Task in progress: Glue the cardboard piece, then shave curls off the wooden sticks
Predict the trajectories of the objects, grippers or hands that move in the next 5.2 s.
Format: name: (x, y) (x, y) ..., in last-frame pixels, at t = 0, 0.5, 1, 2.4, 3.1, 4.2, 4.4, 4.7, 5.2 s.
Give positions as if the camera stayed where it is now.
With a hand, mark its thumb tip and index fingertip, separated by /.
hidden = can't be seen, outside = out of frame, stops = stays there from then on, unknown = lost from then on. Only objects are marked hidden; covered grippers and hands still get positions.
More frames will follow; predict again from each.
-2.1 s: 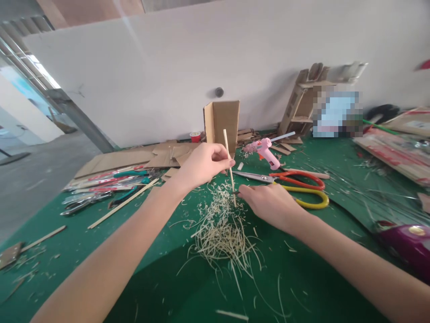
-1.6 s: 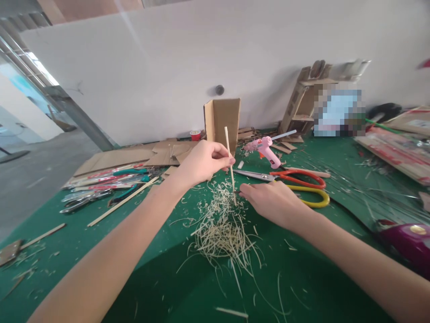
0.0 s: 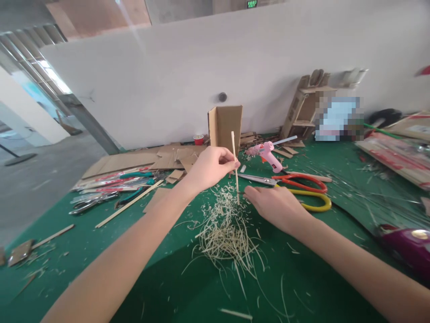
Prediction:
metal craft knife: (243, 193) (242, 187) (240, 200) (243, 186) (242, 205) (243, 191) (244, 194) (243, 209) (241, 209)
right hand: (252, 195)/(254, 198) (255, 193)/(253, 196) (257, 198)/(250, 199) (254, 190)/(251, 187) (251, 202)/(255, 205) (250, 193)/(257, 195) (250, 198)/(257, 199) (248, 209)/(254, 209) (248, 207)/(255, 208)

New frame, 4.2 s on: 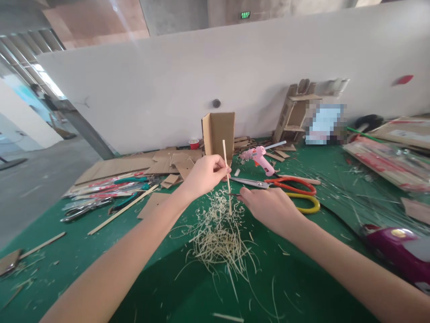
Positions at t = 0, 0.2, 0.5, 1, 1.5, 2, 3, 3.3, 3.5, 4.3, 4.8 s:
metal craft knife: (236, 196) (237, 198) (236, 213) (234, 214) (233, 209) (234, 202) (235, 213) (234, 207) (234, 205) (233, 208) (233, 214)
right hand: (242, 197)/(250, 199) (242, 202)/(250, 203) (241, 213)/(247, 213) (241, 211)/(248, 212) (239, 209)/(246, 210) (240, 206)/(247, 208) (241, 211)/(246, 212) (240, 209)/(247, 209) (239, 208)/(247, 209) (239, 208)/(246, 209) (239, 212)/(247, 213)

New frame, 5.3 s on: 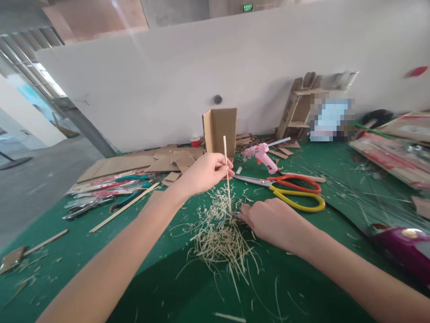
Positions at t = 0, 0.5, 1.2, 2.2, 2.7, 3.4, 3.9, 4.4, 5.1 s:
thin wooden stick: (228, 174) (227, 173) (227, 171) (225, 152) (224, 151) (218, 165) (221, 173) (221, 175) (220, 169)
metal craft knife: (236, 214) (235, 210) (234, 212) (259, 177) (261, 172) (269, 167) (254, 184) (247, 192) (248, 189)
left hand: (232, 168)/(234, 171) (230, 168)/(235, 171) (232, 163)/(233, 167) (225, 146)/(223, 149) (222, 145)/(221, 146) (209, 159)/(203, 154) (218, 165)/(222, 166) (203, 150)/(205, 153) (195, 161)/(196, 161)
right hand: (242, 212)/(251, 215) (240, 211)/(247, 211) (237, 214)/(245, 216) (252, 182)/(263, 192) (256, 178)/(258, 186) (264, 170)/(265, 181) (248, 189)/(253, 196) (242, 195)/(251, 203) (243, 194)/(252, 201)

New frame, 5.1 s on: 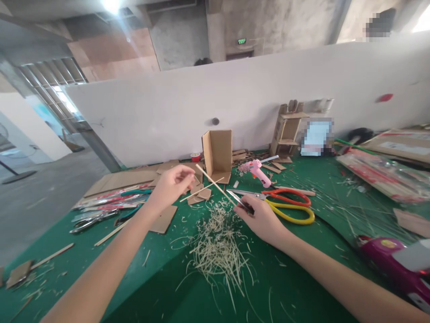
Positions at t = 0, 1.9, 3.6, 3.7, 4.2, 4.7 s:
thin wooden stick: (216, 185) (226, 191) (238, 195) (238, 195) (239, 197) hidden
metal craft knife: (241, 203) (249, 206) (253, 196) (252, 196) (255, 197) hidden
square cardboard piece: (162, 219) (162, 219) (162, 219) (162, 220) (165, 207) (235, 195)
thin wooden stick: (202, 189) (237, 193) (248, 192) (245, 192) (248, 194) hidden
left hand: (195, 179)/(196, 178) outside/(266, 315) (163, 206)/(159, 203) (164, 215)/(158, 205) (169, 204)/(167, 199) (224, 196)/(220, 192)
right hand: (237, 207)/(245, 214) (254, 210)/(261, 213) (263, 204)/(265, 204) (263, 204)/(266, 203) (267, 205)/(270, 199) (241, 194)/(240, 194)

